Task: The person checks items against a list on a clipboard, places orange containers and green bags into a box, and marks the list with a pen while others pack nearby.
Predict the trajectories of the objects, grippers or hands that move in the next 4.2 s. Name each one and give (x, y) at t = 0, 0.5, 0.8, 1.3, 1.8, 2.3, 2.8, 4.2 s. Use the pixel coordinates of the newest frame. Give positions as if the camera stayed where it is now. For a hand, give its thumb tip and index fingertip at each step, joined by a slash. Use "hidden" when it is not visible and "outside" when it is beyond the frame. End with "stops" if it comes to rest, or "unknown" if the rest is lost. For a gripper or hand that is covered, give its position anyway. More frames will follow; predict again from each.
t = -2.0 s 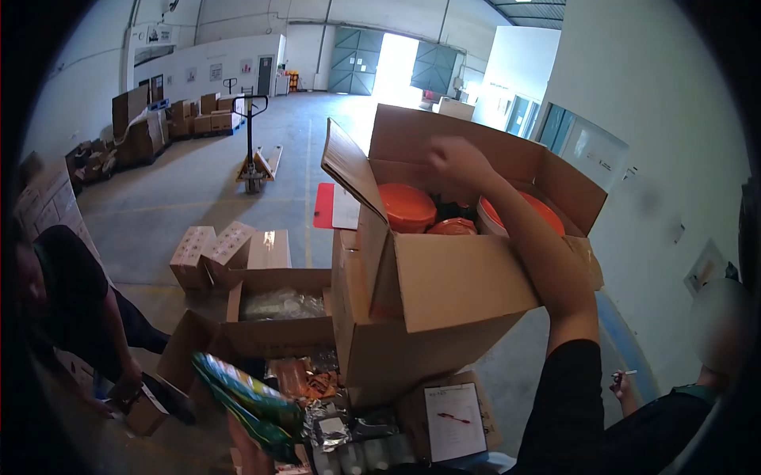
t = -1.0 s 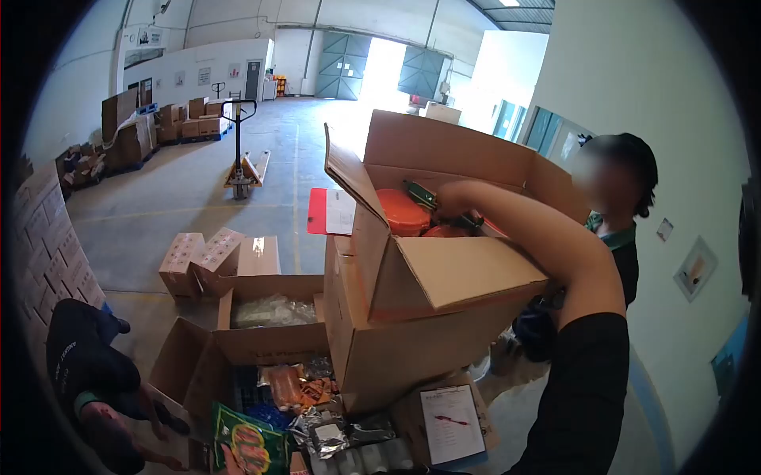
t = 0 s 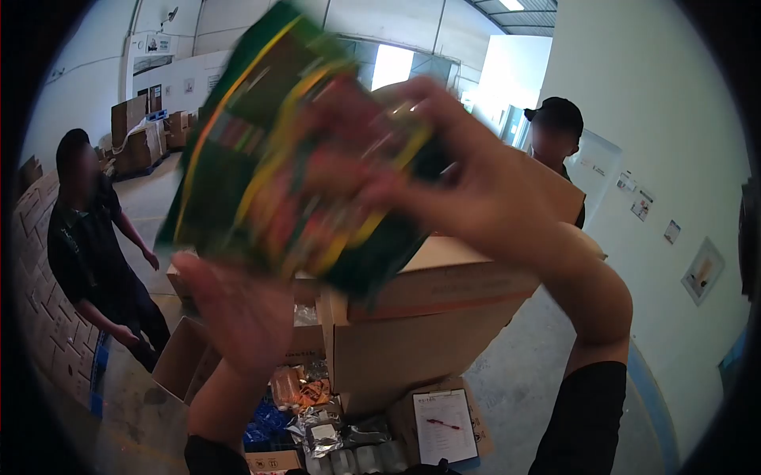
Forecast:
green printed bag: (412, 207) (392, 197) stops
green printed bag: (303, 154) (397, 221) hidden hidden hidden hidden hidden hidden
plastic-wrapped orange package: (285, 387) (285, 387) (285, 387) (285, 387) (285, 387) (284, 388) (279, 390) (262, 397)
silver foil pouches with yellow labels: (266, 379) (266, 379) (266, 379) (266, 379) (266, 379) (266, 379) (266, 379) (287, 373)
left hand: (186, 254)/(238, 189) (248, 398)/(254, 389) (260, 444)/(263, 439) outside outside outside outside (311, 474)/outside
right hand: (380, 193)/(384, 100) (408, 241)/(411, 236) (391, 231)/(391, 224) (314, 403)/(313, 398) (275, 438)/(277, 432) (284, 389)/(296, 381) (281, 392)/(288, 385) (294, 380)/(296, 374)

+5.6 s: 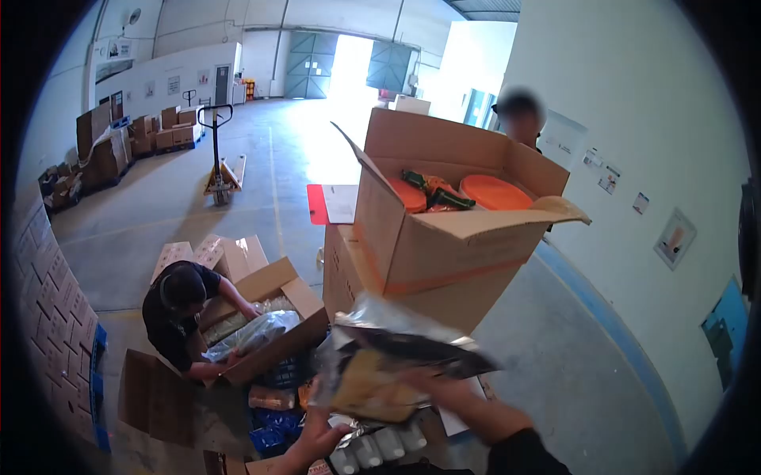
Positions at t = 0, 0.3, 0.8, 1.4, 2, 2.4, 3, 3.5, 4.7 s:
silver foil pouches with yellow labels: (392, 362) (528, 85) (416, 205) hidden hidden hidden hidden hidden hidden
blue clipboard with checklist: (464, 404) (464, 404) (464, 404) (464, 404) (463, 393) (435, 407) outside outside outside
red pen: hidden (462, 383) (462, 383) (462, 383) (448, 401) (468, 403) outside outside outside
left hand: (349, 421)/(339, 393) (321, 401)/(322, 393) (308, 425)/(304, 419) (344, 427)/(344, 427) (441, 412)/(430, 415) (394, 418)/(390, 417) outside outside outside
right hand: (398, 383)/(390, 367) (532, 111)/(531, 94) (421, 219)/(395, 181) (550, 269)/(553, 269) (457, 402)/(456, 397) (468, 407)/(468, 392) (421, 469)/(410, 464) outside outside

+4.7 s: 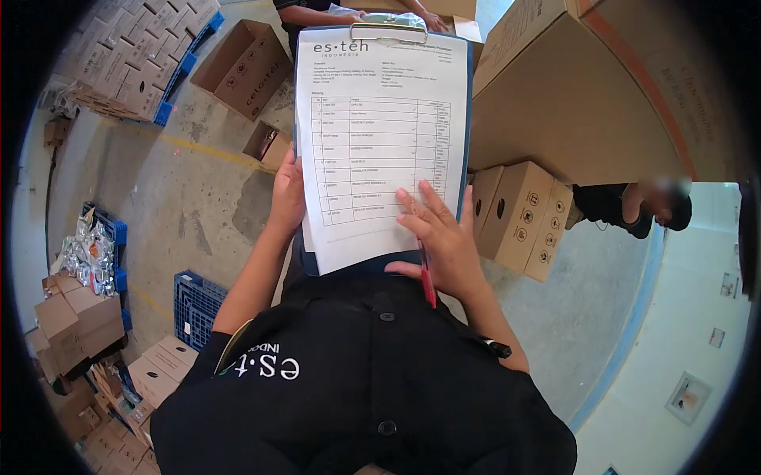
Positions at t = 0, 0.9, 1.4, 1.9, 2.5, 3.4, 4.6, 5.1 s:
blue clipboard with checklist: (383, 148) (430, 191) (434, 189) (454, 181) (446, 190) (422, 202) (515, 182) (542, 178)
red pen: (426, 271) (619, 36) (596, 130) (547, 232) (450, 256) (443, 277) (576, 196) (522, 203)
left hand: (301, 158)/(313, 138) (338, 177)/(354, 171) (335, 183)/(348, 171) (330, 172)/(343, 162) (326, 162)/(339, 154) (315, 164)/(338, 160) (345, 170)/(359, 160) (348, 172)/(365, 164)
right hand: (397, 261)/(408, 224) (575, 33)/(564, 28) (461, 118)/(452, 115) (552, 187)/(542, 168) (429, 238)/(433, 219) (429, 258)/(428, 253) (572, 160)/(546, 153) (524, 162)/(539, 164)

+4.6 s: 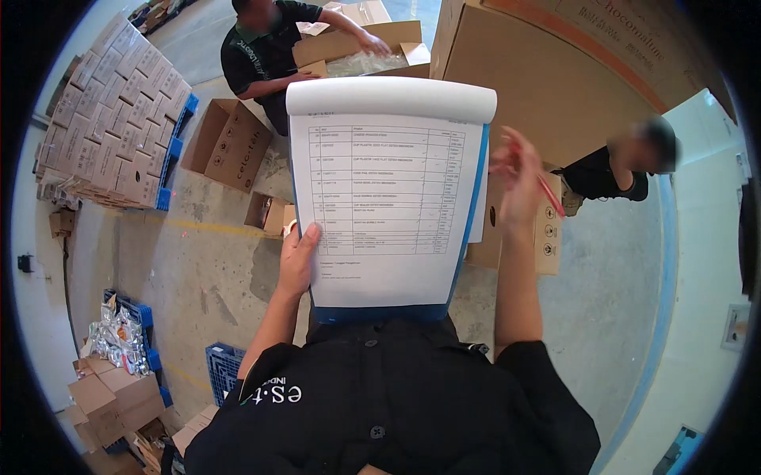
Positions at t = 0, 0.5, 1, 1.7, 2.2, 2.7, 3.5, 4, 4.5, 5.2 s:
blue clipboard with checklist: (384, 202) (387, 198) (383, 202) (372, 206) (378, 211) (378, 211) (377, 211) (377, 207) (377, 202) (362, 200)
red pen: (542, 180) (491, 205) (497, 211) (467, 253) (463, 267) (455, 282) (501, 198) (502, 202) (461, 241) (464, 232)
right hand: (517, 147)/(492, 151) (461, 169)/(474, 166) (471, 168)/(483, 171) (445, 217)/(455, 214) (441, 237)/(454, 233) (429, 253)/(440, 249) (486, 163)/(490, 142) (491, 184)/(489, 158) (430, 213)/(436, 207) (431, 197)/(442, 193)

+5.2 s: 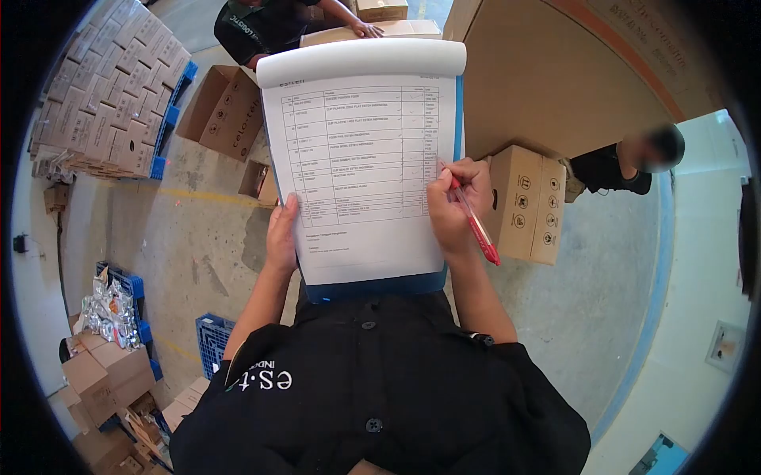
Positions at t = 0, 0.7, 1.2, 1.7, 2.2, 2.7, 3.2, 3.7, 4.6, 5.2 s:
blue clipboard with checklist: (363, 172) (242, 222) (179, 256) (155, 232) (157, 189) (163, 154) (137, 153) (106, 171) (94, 176) (98, 174)
red pen: (471, 215) (356, 205) (318, 117) (263, 191) (240, 173) (211, 152) (170, 143) (125, 172) (102, 182) (102, 174)
left hand: (287, 197)/(312, 190) (199, 255)/(217, 238) (152, 286)/(164, 271) (129, 252)/(142, 240) (127, 208)/(142, 196) (130, 177)/(146, 166) (119, 178)/(133, 169) (93, 191)/(102, 185) (85, 193)/(94, 187) (93, 191)/(101, 184)
right hand: (438, 174)/(451, 171) (330, 190)/(330, 182) (314, 111)/(334, 101) (248, 188)/(272, 173) (224, 170)/(226, 161) (204, 141)/(204, 135) (162, 133)/(168, 134) (120, 163)/(124, 163) (101, 172)/(104, 172) (100, 169)/(104, 167)

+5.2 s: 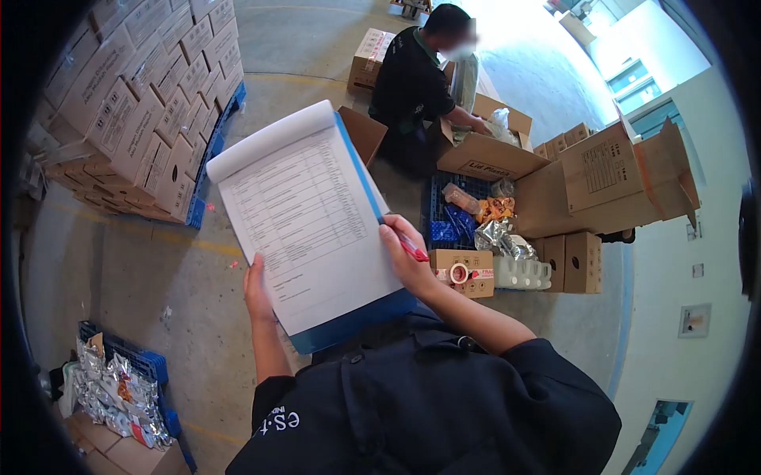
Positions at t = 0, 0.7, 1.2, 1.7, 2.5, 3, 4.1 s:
blue clipboard with checklist: (312, 228) (383, 135) (398, 115) (401, 117) (391, 123) (397, 82) (469, 157)
red pen: (405, 242) (453, 169) (470, 128) (467, 152) (476, 146) (472, 98) (541, 205)
left hand: (255, 258)/(270, 246) (328, 152)/(327, 150) (380, 90)/(369, 102) (391, 90)/(379, 104) (369, 100)/(361, 109) (359, 64)/(358, 75) (431, 135)/(429, 142)
right hand: (384, 229)/(381, 225) (441, 152)/(438, 151) (468, 122)/(467, 122) (474, 155)/(476, 152) (475, 140)/(468, 140) (453, 79)/(463, 77) (533, 172)/(541, 177)

